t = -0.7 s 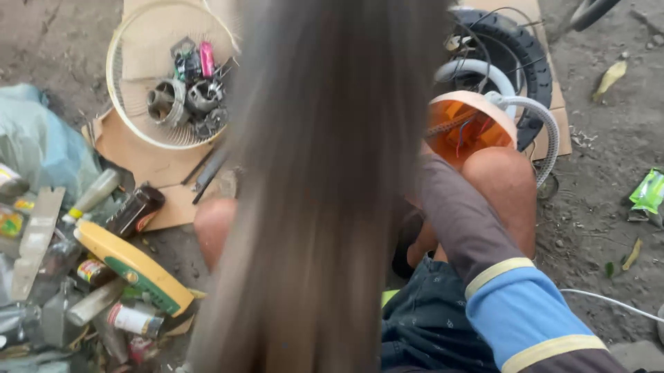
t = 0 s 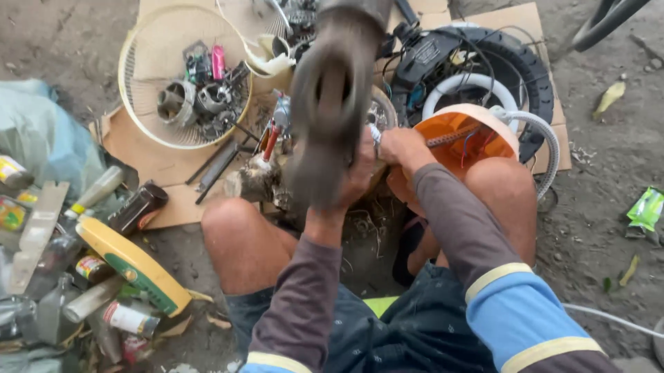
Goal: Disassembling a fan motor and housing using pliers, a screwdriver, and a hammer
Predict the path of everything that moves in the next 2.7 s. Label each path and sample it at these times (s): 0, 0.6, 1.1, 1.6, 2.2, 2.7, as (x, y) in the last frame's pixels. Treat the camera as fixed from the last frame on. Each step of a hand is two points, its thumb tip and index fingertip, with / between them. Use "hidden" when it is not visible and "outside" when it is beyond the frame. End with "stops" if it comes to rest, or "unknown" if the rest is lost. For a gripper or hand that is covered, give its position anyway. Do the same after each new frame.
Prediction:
metal hammer: (330, 109) (305, 93) (336, 150) (338, 137) (341, 129) (359, 121)
left hand: (367, 133)/(358, 115) (330, 136)/(328, 152) (347, 170)/(340, 177) (345, 166)/(326, 161) (367, 143)/(364, 127) (384, 145)/(377, 138)
right hand: (385, 148)/(392, 150) (382, 151)/(393, 149) (384, 152)/(394, 150) (386, 154)/(388, 150) (401, 153)/(401, 146) (411, 154)/(398, 149)

